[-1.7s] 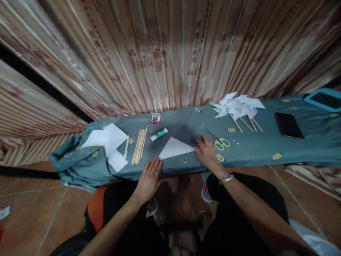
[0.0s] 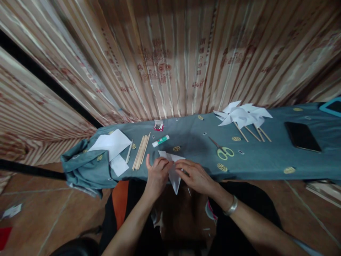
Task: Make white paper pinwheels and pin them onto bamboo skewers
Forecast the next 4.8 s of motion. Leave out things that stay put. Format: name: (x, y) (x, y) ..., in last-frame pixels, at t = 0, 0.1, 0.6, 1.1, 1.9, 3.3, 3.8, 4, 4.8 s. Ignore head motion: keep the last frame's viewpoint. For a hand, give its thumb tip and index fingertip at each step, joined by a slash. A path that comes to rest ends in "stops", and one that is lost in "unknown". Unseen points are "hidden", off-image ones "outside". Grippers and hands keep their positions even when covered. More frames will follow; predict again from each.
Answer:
white square paper sheet: (174, 166) (175, 165) (177, 157) (183, 166) (180, 155) (181, 156) stops
left hand: (166, 167)/(174, 162) (163, 166)/(171, 164) (165, 163)/(173, 162) (171, 174)/(178, 172) (173, 169)/(182, 158) (185, 175)/(183, 159) (185, 175)/(183, 160) (186, 176)/(183, 160) (171, 179)/(171, 164)
right hand: (180, 168)/(174, 168) (188, 163)/(177, 157) (191, 157)/(184, 154) (196, 171)/(188, 168) (190, 157)/(190, 158) (193, 155)/(193, 157) (192, 154)/(193, 156) (189, 157)/(190, 150) (204, 157)/(205, 148)

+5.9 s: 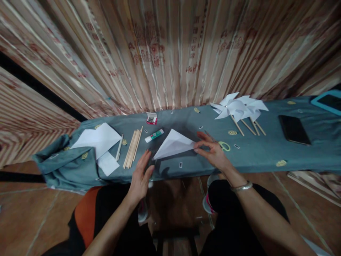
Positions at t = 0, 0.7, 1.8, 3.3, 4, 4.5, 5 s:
white square paper sheet: (174, 144) (181, 145) (164, 121) (166, 124) (169, 127) (169, 127) (171, 129)
green-handled scissors: (221, 144) (215, 142) (199, 142) (190, 152) stops
left hand: (153, 165)/(152, 152) (172, 153)/(169, 156) (152, 129)/(150, 137) (156, 131)/(153, 137) (158, 133)/(156, 138) (158, 134)/(156, 139) (160, 135)/(159, 139)
right hand: (195, 149)/(193, 149) (214, 138)/(211, 134) (201, 147)/(199, 140) (185, 159)/(181, 153) stops

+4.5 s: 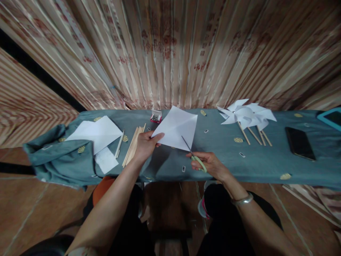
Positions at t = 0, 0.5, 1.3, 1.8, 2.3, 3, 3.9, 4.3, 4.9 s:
white square paper sheet: (176, 128) (179, 130) (181, 131) (181, 132) (181, 132) (178, 136) (191, 129) (182, 127) (163, 124)
green-handled scissors: (193, 155) (193, 155) (195, 156) (195, 156) (195, 156) (220, 141) (213, 134) (202, 134) (188, 146)
left hand: (164, 134)/(161, 140) (166, 136)/(165, 139) (169, 138)/(166, 142) (169, 138)/(166, 144) (169, 138)/(167, 144) (166, 141)/(163, 143) (173, 139)/(174, 132) (191, 155)/(185, 142) (168, 134)/(162, 129)
right hand: (190, 163)/(184, 157) (190, 163)/(186, 159) (192, 163)/(192, 164) (191, 162)/(190, 164) (190, 164)/(190, 164) (209, 148)/(210, 142) (202, 137)/(206, 134) (193, 135)/(196, 133) (180, 149)/(179, 147)

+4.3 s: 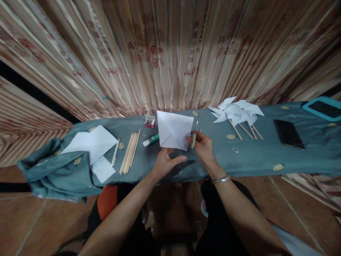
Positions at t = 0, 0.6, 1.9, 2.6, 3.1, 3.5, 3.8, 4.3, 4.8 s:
white square paper sheet: (174, 130) (156, 128) (158, 127) (157, 127) (158, 129) (161, 130) (161, 130) (163, 132) (165, 133)
green-handled scissors: (194, 134) (181, 147) (175, 161) (175, 161) (175, 161) (176, 160) stops
left hand: (185, 156)/(179, 144) (161, 138)/(156, 134) (162, 138)/(158, 134) (162, 138)/(158, 134) (162, 140)/(159, 139) (163, 141)/(160, 139) (163, 141)/(160, 139) (166, 143)/(164, 142) (168, 145)/(165, 141)
right hand: (185, 137)/(189, 134) (173, 151)/(174, 149) (170, 170)/(170, 169) (169, 171)/(170, 168) (170, 170)/(171, 168) (169, 170)/(171, 167) stops

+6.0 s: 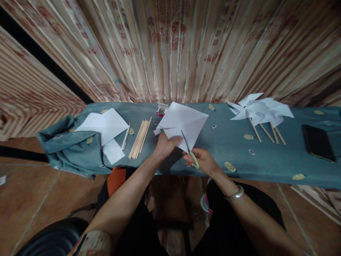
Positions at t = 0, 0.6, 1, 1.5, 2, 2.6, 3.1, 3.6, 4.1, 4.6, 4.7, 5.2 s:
white square paper sheet: (181, 124) (182, 125) (181, 124) (170, 118) (185, 132) (193, 134) (186, 120) (174, 116) stops
green-handled scissors: (190, 151) (190, 152) (190, 151) (194, 159) (224, 129) (215, 131) (209, 130) (199, 138) (194, 152) stops
left hand: (183, 139)/(179, 135) (183, 139)/(180, 135) (183, 138)/(179, 134) (173, 129)/(169, 127) (179, 143)/(180, 139) (186, 140)/(184, 136) (190, 135)/(187, 133) (178, 129)/(171, 121) (176, 128)/(171, 118) (179, 130)/(173, 120) stops
right hand: (182, 158)/(183, 158) (181, 158)/(183, 158) (181, 158)/(182, 157) (192, 168)/(191, 167) (221, 129)/(212, 131) (204, 138)/(206, 133) (198, 131)/(201, 129) (190, 142)/(190, 140) (190, 159)/(187, 159) stops

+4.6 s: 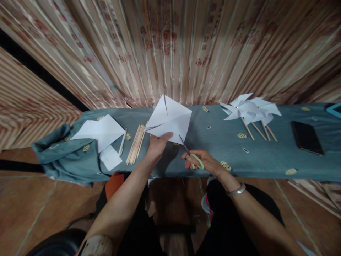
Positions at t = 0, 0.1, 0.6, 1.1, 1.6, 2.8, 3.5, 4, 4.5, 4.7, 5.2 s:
white square paper sheet: (169, 119) (169, 120) (170, 119) (169, 119) (172, 123) (175, 125) stops
left hand: (174, 133)/(168, 124) (174, 133)/(168, 124) (173, 133)/(168, 125) (173, 133)/(169, 126) (177, 136)/(172, 131) (179, 138)/(174, 128) (180, 140)/(175, 134) stops

